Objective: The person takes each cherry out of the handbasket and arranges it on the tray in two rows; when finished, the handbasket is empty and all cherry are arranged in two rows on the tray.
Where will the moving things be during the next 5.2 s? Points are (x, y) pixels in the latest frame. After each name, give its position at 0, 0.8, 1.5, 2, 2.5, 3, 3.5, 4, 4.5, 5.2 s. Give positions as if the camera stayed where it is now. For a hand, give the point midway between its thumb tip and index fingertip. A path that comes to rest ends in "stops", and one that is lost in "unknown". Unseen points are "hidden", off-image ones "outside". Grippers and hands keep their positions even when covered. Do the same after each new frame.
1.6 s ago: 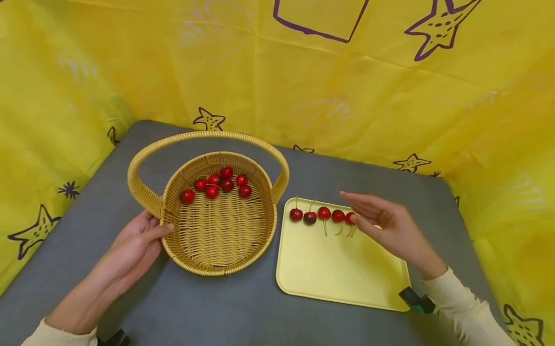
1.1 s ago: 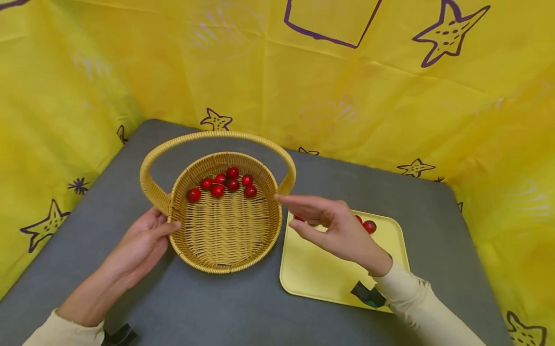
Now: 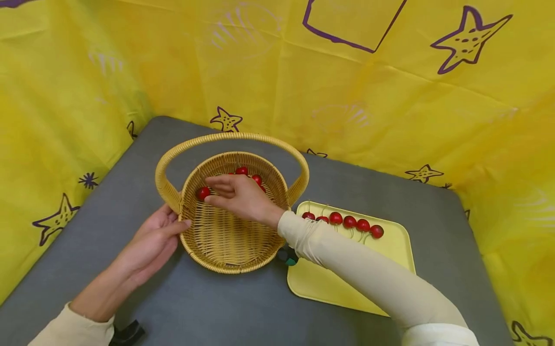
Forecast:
red cherry: (204, 194) (200, 203) (199, 220) (204, 214) (303, 226) (398, 227) (397, 238) (395, 238) (390, 238) (390, 238)
right hand: (201, 190) (197, 204) (192, 219) (197, 217) (304, 228) (399, 231) (397, 239) (393, 239) (401, 231) (297, 210)

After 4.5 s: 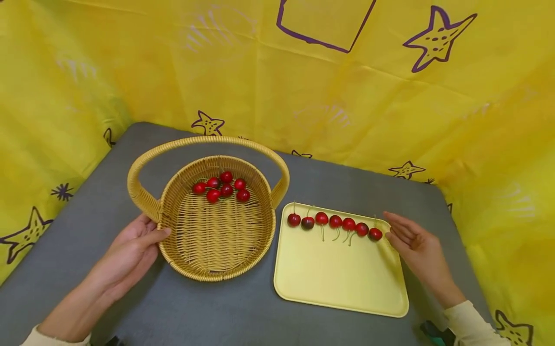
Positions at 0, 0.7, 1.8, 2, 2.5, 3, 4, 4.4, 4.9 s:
red cherry: (243, 195) (243, 195) (243, 195) (227, 200) (223, 201) (220, 201) (300, 242) (295, 250) (291, 249)
right hand: (385, 227) (278, 212) (225, 200) (222, 203) (217, 201) (213, 202) (297, 246) (292, 254) (288, 252)

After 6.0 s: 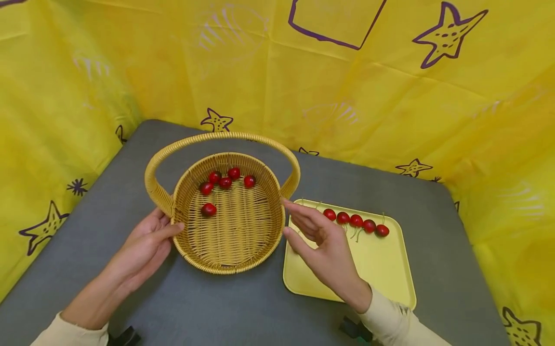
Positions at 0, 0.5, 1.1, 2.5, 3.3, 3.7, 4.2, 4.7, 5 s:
red cherry: (208, 210) (208, 210) (202, 212) (213, 214) (323, 229) (324, 241) (319, 248) stops
right hand: (279, 221) (211, 206) (200, 209) (208, 213) (320, 230) (323, 240) (316, 248) stops

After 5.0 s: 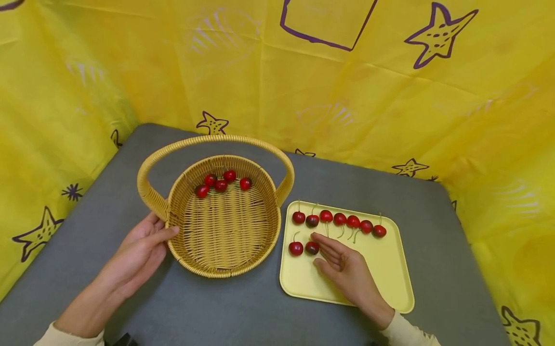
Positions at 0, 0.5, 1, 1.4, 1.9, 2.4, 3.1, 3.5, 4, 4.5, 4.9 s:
red cherry: (220, 185) (220, 185) (220, 185) (220, 185) (220, 185) (218, 187) (215, 192) (210, 196) (205, 192) (261, 219) (320, 241)
right hand: (311, 250) (315, 237) (264, 220) (220, 188) (215, 182) (213, 186) (211, 189) (205, 194) (200, 192) (261, 220) (322, 242)

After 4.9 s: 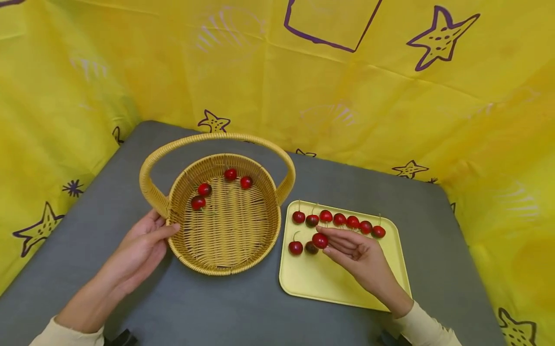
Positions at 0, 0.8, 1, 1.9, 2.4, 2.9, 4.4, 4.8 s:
red cherry: (320, 240) (328, 249) (329, 248) hidden hidden hidden hidden hidden
red cherry: (198, 203) (198, 203) (198, 203) (198, 203) (198, 203) (198, 203) (190, 217) (203, 209)
right hand: (321, 242) (326, 252) (327, 252) (292, 226) (210, 188) (192, 199) (182, 216) (202, 209)

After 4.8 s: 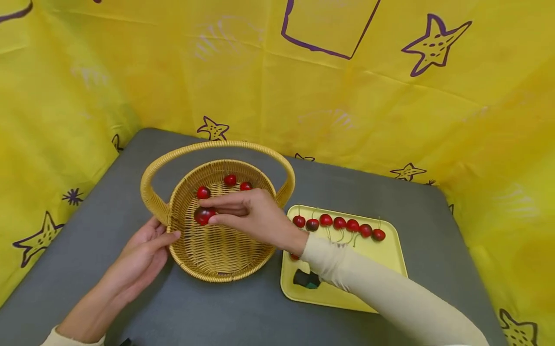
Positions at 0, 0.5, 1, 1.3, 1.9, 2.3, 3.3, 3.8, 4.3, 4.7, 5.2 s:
red cherry: (205, 215) (326, 220) (352, 241) (346, 246) (343, 248) (344, 246) hidden hidden hidden hidden hidden
right hand: (203, 215) (327, 223) (352, 242) (346, 248) (342, 250) (348, 246) (198, 172) (193, 177) (194, 190) (193, 199) (191, 200)

